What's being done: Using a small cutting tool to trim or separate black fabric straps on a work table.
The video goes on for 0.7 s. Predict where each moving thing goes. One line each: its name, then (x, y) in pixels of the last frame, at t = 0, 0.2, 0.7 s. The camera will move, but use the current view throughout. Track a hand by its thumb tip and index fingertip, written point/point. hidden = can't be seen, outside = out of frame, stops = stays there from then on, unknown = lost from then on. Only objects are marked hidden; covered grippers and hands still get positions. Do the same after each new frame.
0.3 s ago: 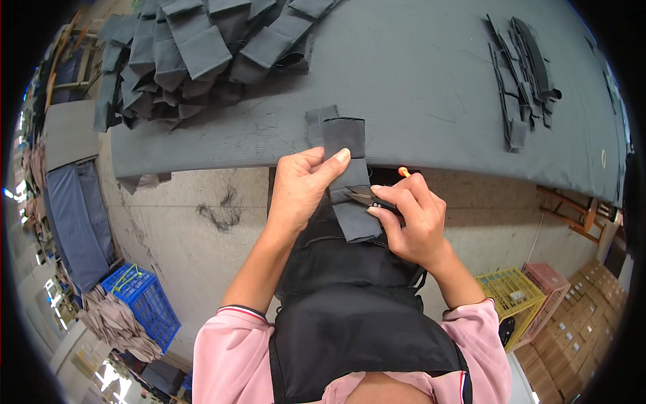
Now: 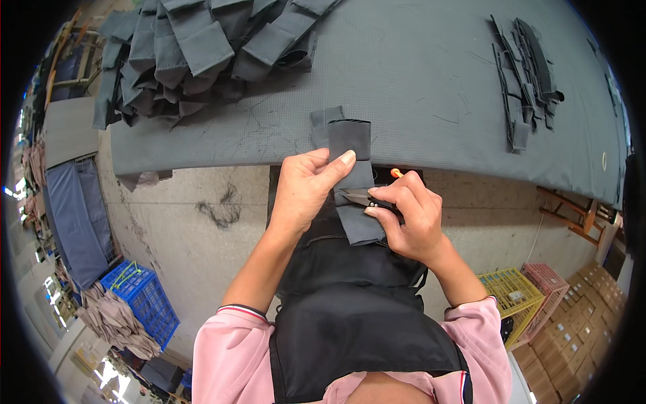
dark gray fabric strap: (353, 179) (354, 179) (343, 166)
left hand: (351, 153)/(355, 161) (351, 152)/(354, 164) (329, 143)/(339, 154)

